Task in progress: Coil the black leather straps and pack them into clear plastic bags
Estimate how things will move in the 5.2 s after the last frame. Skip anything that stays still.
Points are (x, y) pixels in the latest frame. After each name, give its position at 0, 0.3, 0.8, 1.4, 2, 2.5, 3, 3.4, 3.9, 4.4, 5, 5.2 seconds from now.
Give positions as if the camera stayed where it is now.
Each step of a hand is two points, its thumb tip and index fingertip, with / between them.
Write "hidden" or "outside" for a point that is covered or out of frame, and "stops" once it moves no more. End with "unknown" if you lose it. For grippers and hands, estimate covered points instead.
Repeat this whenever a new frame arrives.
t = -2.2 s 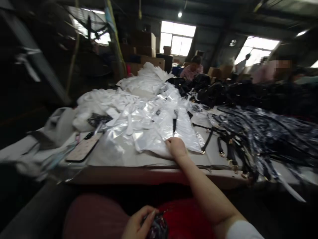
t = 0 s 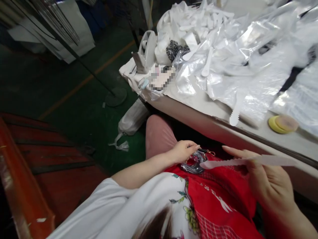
coiled black strap in clear plastic with gold clasps: (194, 162) (194, 161) (195, 160) (194, 161) (195, 167) (193, 153) (192, 141) (196, 147) (204, 168) (200, 158) (203, 165) (203, 166)
white serrated tie strip: (243, 161) (220, 168) (231, 174) (204, 174) (205, 154) (193, 129) (186, 120) (192, 124) (206, 143) (201, 138) (207, 146) (207, 147)
left hand: (200, 146)/(200, 150) (199, 145)/(200, 151) (197, 144)/(199, 150) (197, 145)/(199, 151) (201, 152)/(204, 156) (197, 137)/(201, 136) (191, 125)/(195, 126) (198, 131)/(201, 132) (208, 148)/(212, 149) (201, 141)/(205, 142) (207, 150)/(209, 149) (206, 151)/(210, 153)
right hand: (245, 160)/(225, 149) (222, 168)/(212, 157) (220, 171)/(209, 163) (200, 169)/(198, 165) (202, 154)/(202, 155) (211, 141)/(201, 144) (193, 160)/(192, 152) (196, 151)/(198, 161) (200, 169)/(194, 161) (212, 164)/(199, 155) (201, 167)/(197, 162) (198, 168)/(195, 165)

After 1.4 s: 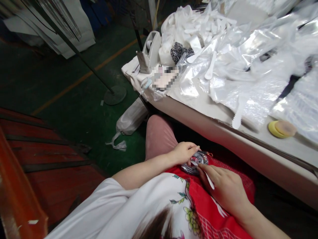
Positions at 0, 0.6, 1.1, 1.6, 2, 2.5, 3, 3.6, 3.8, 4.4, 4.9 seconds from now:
coiled black strap in clear plastic with gold clasps: (195, 163) (197, 168) (196, 154) (196, 142) (199, 149) (206, 170) (203, 160) (205, 166) (205, 168) (204, 169) (211, 175)
white serrated tie strip: (206, 175) (208, 156) (197, 131) (190, 121) (196, 126) (209, 145) (203, 140) (209, 148) (209, 149) (209, 147) (216, 161)
left hand: (199, 147)/(200, 153) (204, 153)/(206, 157) (202, 138)/(204, 138) (196, 127)/(198, 127) (202, 133)/(204, 133) (212, 150)/(215, 151) (204, 143)/(207, 144) (210, 152)/(211, 151) (209, 153)/(212, 155) (211, 153)/(211, 157) (215, 164)/(217, 165)
right hand: (203, 170)/(200, 167) (205, 156)/(204, 157) (214, 143)/(203, 146) (196, 161)/(194, 154) (199, 152)/(200, 163) (202, 171)/(196, 163) (215, 165)/(201, 157) (203, 169)/(199, 163) (200, 169)/(197, 167) (236, 149)/(228, 145) (210, 163)/(203, 167)

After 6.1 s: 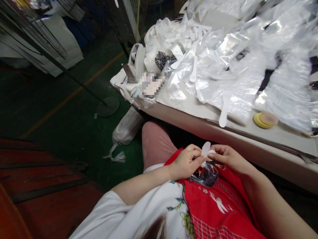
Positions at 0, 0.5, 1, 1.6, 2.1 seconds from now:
white serrated tie strip: (206, 151) (211, 162) (204, 156) (211, 154) (209, 162)
left hand: (208, 158)/(208, 164) (214, 155)/(208, 169) (210, 151)/(208, 164) (215, 160)/(204, 172) (214, 156)/(204, 169)
right hand: (208, 156)/(209, 161) (212, 149)/(211, 157) (207, 176)/(204, 159) (217, 150)/(216, 154) (215, 154)/(210, 151)

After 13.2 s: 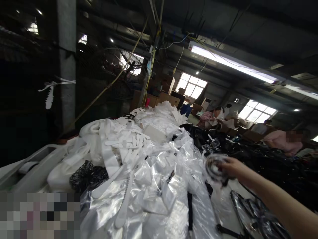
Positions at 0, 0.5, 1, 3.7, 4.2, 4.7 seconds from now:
right hand: (221, 168)/(219, 166) outside unknown

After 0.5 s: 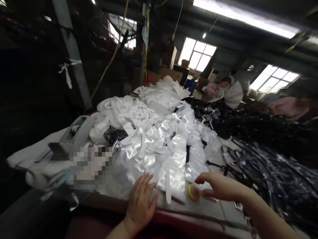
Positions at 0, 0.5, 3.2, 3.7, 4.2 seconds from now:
long black strap in clear plastic sleeve: hidden hidden (280, 219) (277, 214) (270, 195)
left hand: (152, 194)/(156, 186) (159, 237)/(163, 225) unknown
right hand: (203, 193)/(197, 182) outside (275, 196)/(280, 197) (279, 195)/(280, 194) (278, 167)/(269, 162)

